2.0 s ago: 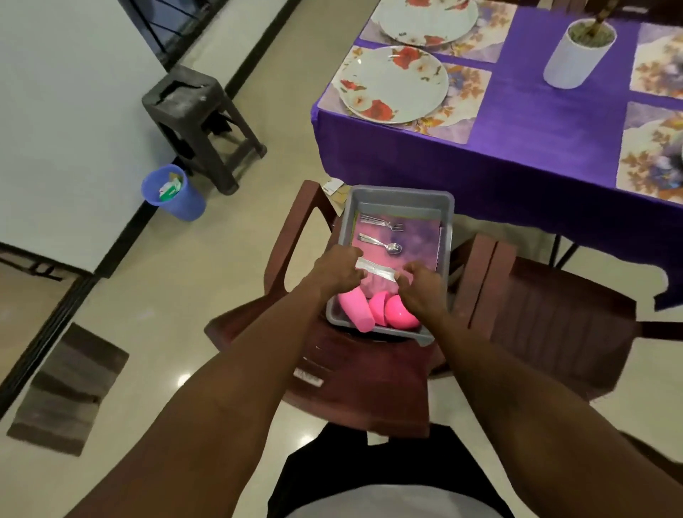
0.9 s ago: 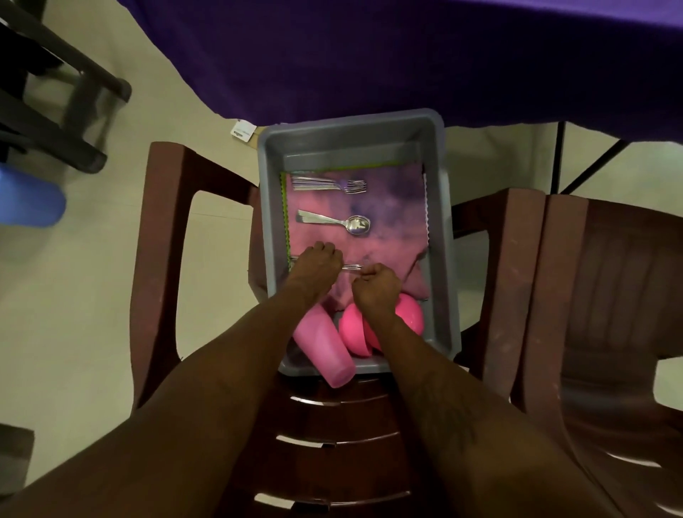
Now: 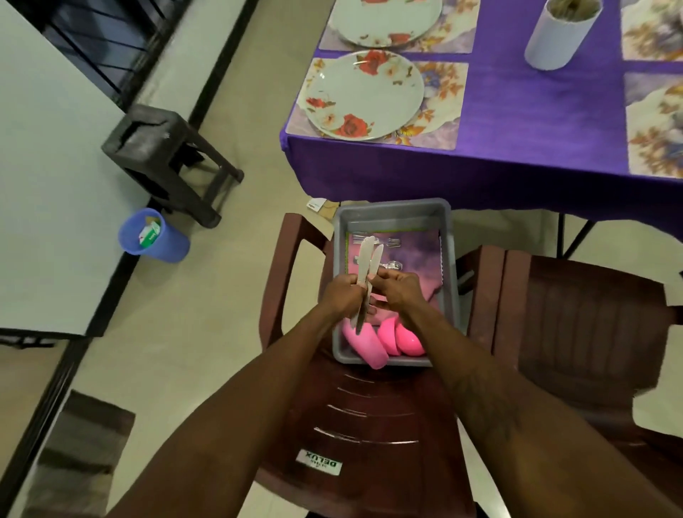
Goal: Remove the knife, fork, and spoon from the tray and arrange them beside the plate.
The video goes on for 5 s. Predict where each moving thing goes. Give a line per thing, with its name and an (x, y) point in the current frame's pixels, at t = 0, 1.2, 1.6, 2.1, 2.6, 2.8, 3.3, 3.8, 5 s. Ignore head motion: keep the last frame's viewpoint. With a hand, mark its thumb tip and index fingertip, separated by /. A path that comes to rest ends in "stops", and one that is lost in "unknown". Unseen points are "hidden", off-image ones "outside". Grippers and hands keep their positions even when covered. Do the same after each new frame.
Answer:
steel table knife: (374, 267) (254, 219) (263, 165) (289, 142) (304, 104) (304, 100) (303, 98) hidden (300, 102)
steel table knife: (363, 280) (220, 211) (227, 151) (259, 116) (280, 97) (279, 94) (274, 87) (270, 32) outside
left hand: (363, 289)/(371, 294) (223, 213)/(230, 216) (231, 151)/(234, 155) (259, 120)/(263, 127) (278, 98)/(281, 105) (278, 95)/(281, 101) (272, 91)/(277, 94) (259, 36)/(262, 42) outside
right hand: (368, 281)/(366, 279) (230, 215)/(233, 210) (242, 154)/(248, 152) (275, 127)/(281, 121) (295, 102)/(297, 102) (291, 95)/(296, 102) (289, 91)/(295, 97) (267, 29)/(269, 37) outside

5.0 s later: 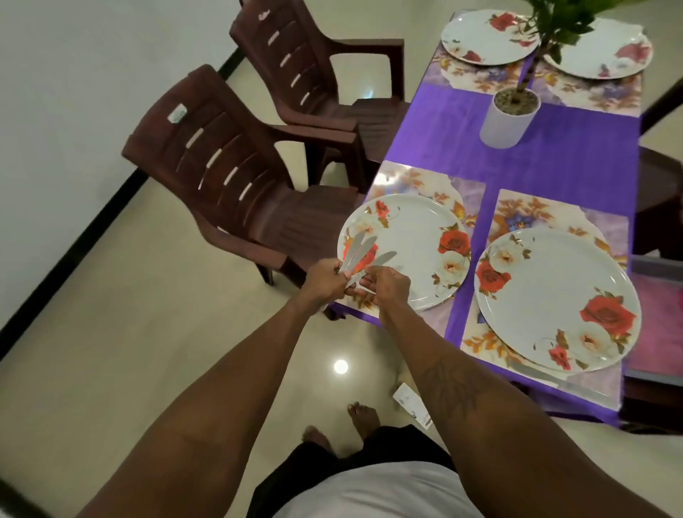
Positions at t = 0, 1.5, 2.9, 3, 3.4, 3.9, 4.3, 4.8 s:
steel table knife: (372, 266) (421, 192) (419, 182) (419, 182) (419, 182) (419, 173) stops
steel table knife: hidden hidden hidden hidden hidden hidden (327, 124) (225, 97)
steel table knife: (350, 262) (354, 171) (368, 161) (368, 161) (367, 160) (361, 156) (311, 139) (212, 111)
left hand: (351, 271)/(351, 273) (354, 175)/(356, 182) (367, 163)/(367, 168) (367, 163)/(367, 168) (367, 163)/(367, 166) (360, 161)/(361, 163) (312, 145)/(316, 148) (211, 112)/(213, 116)
right hand: (368, 272)/(368, 273) (418, 187)/(422, 192) (405, 191)/(419, 187) (406, 191)/(419, 188) (409, 195)/(423, 191) (412, 151)/(406, 156) (326, 124)/(324, 131) (223, 98)/(224, 104)

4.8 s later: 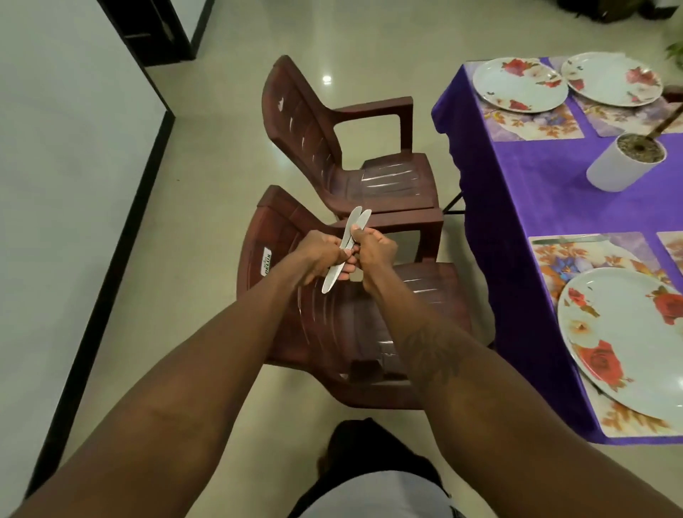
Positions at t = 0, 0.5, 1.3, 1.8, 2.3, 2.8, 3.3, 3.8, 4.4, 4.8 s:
steel table knife: (357, 230) (315, 187) (286, 106) (316, 58) (370, 33) (408, 13) (479, 28) (498, 40) (493, 50) (495, 54)
steel table knife: (341, 251) (301, 204) (273, 116) (305, 63) (363, 33) (405, 8) (479, 24) (498, 40) (490, 48) (489, 50)
left hand: (346, 254)/(350, 258) (304, 206)/(305, 211) (272, 117)/(274, 122) (304, 62)/(305, 69) (361, 34)/(361, 39) (403, 9)/(402, 14) (472, 27)/(472, 29) (492, 43)/(494, 43) (487, 49)/(488, 51) (486, 53)/(486, 54)
right hand: (351, 231)/(351, 237) (312, 185)/(312, 190) (285, 102)/(287, 111) (314, 56)/(316, 63) (372, 26)/(373, 37) (413, 9)/(413, 15) (483, 24)/(484, 30) (503, 35)/(504, 43) (496, 46)/(497, 52) (494, 53)/(494, 59)

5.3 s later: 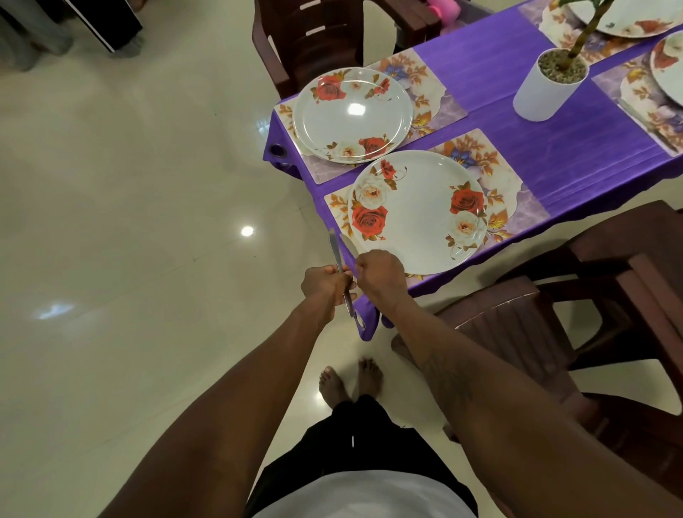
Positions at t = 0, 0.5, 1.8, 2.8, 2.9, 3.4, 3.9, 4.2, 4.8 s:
steel table knife: (353, 251) (351, 247) (362, 263) hidden hidden hidden hidden hidden hidden
steel table knife: (341, 272) (333, 275) (347, 281) (312, 226) (306, 216) (255, 143) (290, 79) (333, 51) (412, 59)
left hand: (349, 276)/(348, 274) (341, 276)/(339, 275) (354, 277)/(348, 274) (318, 227)/(320, 232) (303, 218)/(305, 223) (222, 146)/(225, 145) (261, 74)/(263, 70) (308, 35)/(309, 34) (394, 45)/(395, 44)
right hand: (355, 267)/(362, 263) (356, 268)/(365, 255) (369, 279)/(382, 270) (319, 211)/(318, 221) (308, 202)/(309, 213) (266, 138)/(264, 146) (298, 76)/(305, 85) (342, 57)/(347, 64) (419, 69)/(430, 70)

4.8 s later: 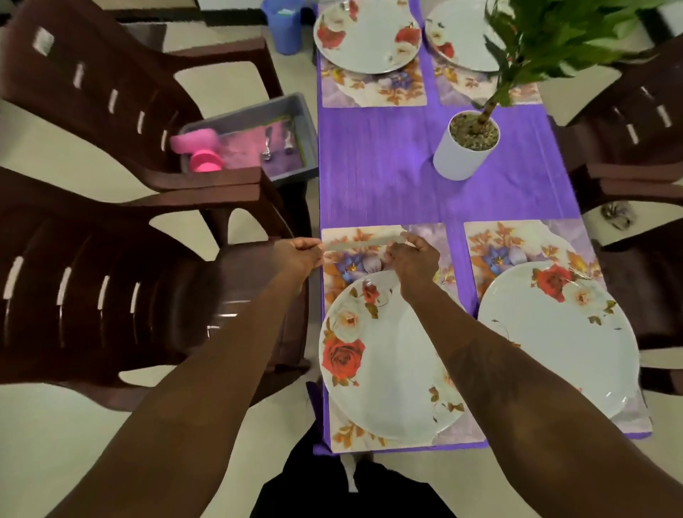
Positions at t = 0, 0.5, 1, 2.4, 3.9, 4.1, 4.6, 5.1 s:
left hand: (322, 249)/(321, 247) (325, 237)/(322, 241) (329, 234)/(320, 237) (305, 250)/(307, 255) outside outside (4, 109)/(19, 107) (117, 67)/(135, 65)
right hand: (388, 246)/(398, 236) (395, 236)/(397, 235) (397, 231)/(399, 237) (372, 250)/(375, 244) outside outside (43, 120)/(50, 120) (140, 99)/(139, 102)

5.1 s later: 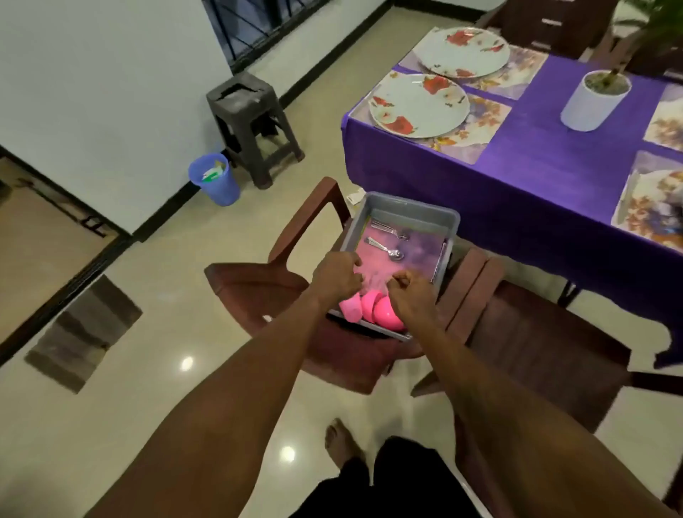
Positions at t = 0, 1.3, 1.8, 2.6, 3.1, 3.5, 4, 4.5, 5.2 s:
bunch of steel forks: (390, 230) (390, 227) (397, 214) (289, 154) (293, 133) (302, 117) (319, 99) (371, 78) (412, 95)
steel fork: hidden hidden hidden hidden hidden hidden hidden (385, 89) (464, 123)
left hand: (361, 276)/(359, 263) (390, 235)/(394, 229) (389, 219)/(395, 223) (293, 154)/(292, 167) (296, 134)/(299, 146) (307, 125)/(313, 125) (325, 104)/(328, 110) (377, 80)/(378, 85) (413, 100)/(416, 106)
right hand: (394, 282)/(391, 286) (400, 242)/(397, 241) (402, 227)/(397, 229) (292, 150)/(294, 155) (301, 126)/(310, 133) (306, 114)/(308, 120) (320, 97)/(325, 104) (383, 92)/(383, 93) (463, 125)/(459, 128)

